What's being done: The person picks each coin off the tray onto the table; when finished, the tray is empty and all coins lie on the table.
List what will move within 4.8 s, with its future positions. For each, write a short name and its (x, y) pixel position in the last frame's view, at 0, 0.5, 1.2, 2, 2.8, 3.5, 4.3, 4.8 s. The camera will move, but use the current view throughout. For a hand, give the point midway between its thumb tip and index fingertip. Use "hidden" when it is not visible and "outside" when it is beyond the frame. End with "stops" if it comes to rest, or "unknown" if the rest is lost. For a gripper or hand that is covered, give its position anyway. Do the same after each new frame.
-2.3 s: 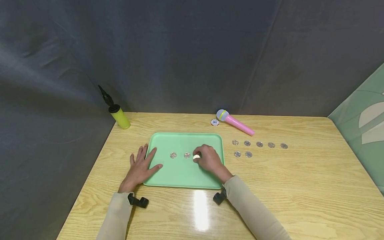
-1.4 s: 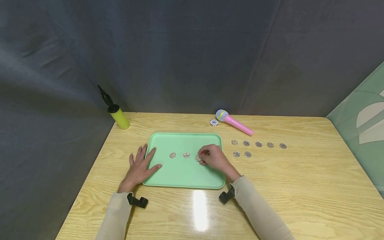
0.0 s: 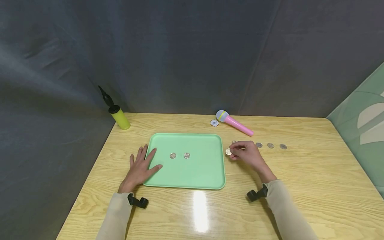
silver coin: (229, 152) (241, 152) (256, 153) (263, 155) stops
right hand: (235, 150) (248, 150) (264, 151) (270, 153) (271, 153) (260, 147) (228, 146) (212, 150)

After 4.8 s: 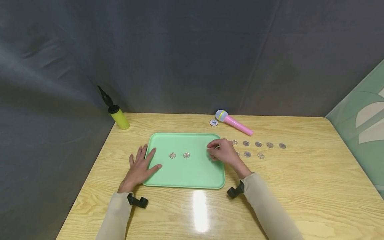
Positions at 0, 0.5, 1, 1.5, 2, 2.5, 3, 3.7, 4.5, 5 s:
silver coin: (186, 155) (186, 155) (186, 155) (187, 155) (186, 155) (187, 155) (187, 156) (192, 154) (208, 151) (221, 149)
right hand: (212, 149) (200, 152) (194, 154) (189, 156) (188, 155) (189, 156) (190, 155) (196, 152) (214, 149) (227, 148)

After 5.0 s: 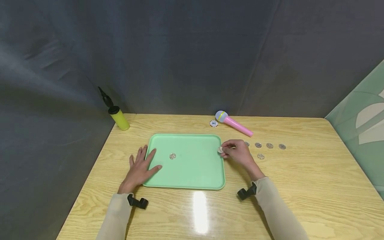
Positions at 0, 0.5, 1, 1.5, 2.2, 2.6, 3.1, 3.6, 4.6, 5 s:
silver coin: (221, 150) (232, 150) (243, 152) (256, 153) (272, 155) (273, 156) stops
right hand: (227, 148) (239, 148) (250, 150) (263, 151) (279, 153) (280, 155) (281, 156) (278, 152) (225, 152) (204, 156)

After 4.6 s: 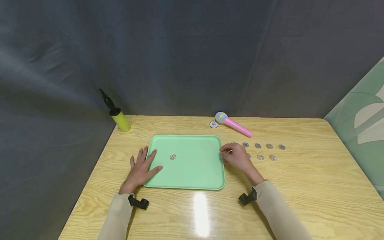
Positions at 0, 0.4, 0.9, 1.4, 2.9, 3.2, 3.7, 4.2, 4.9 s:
silver coin: (173, 157) (173, 157) (173, 157) (173, 157) (171, 157) (171, 157) (174, 158) (177, 160) (191, 157)
right hand: (225, 153) (204, 156) (188, 159) (179, 160) (172, 156) (173, 157) (176, 158) (179, 158) (194, 154)

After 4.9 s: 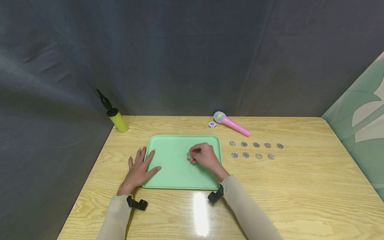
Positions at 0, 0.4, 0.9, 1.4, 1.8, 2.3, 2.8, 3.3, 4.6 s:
silver coin: (189, 157) (201, 154) (213, 151) (227, 149) (241, 150) (258, 151) (273, 153) (281, 156) (283, 157)
right hand: (193, 154) (205, 151) (219, 149) (234, 147) (247, 148) (265, 148) (278, 152) (286, 155) unknown

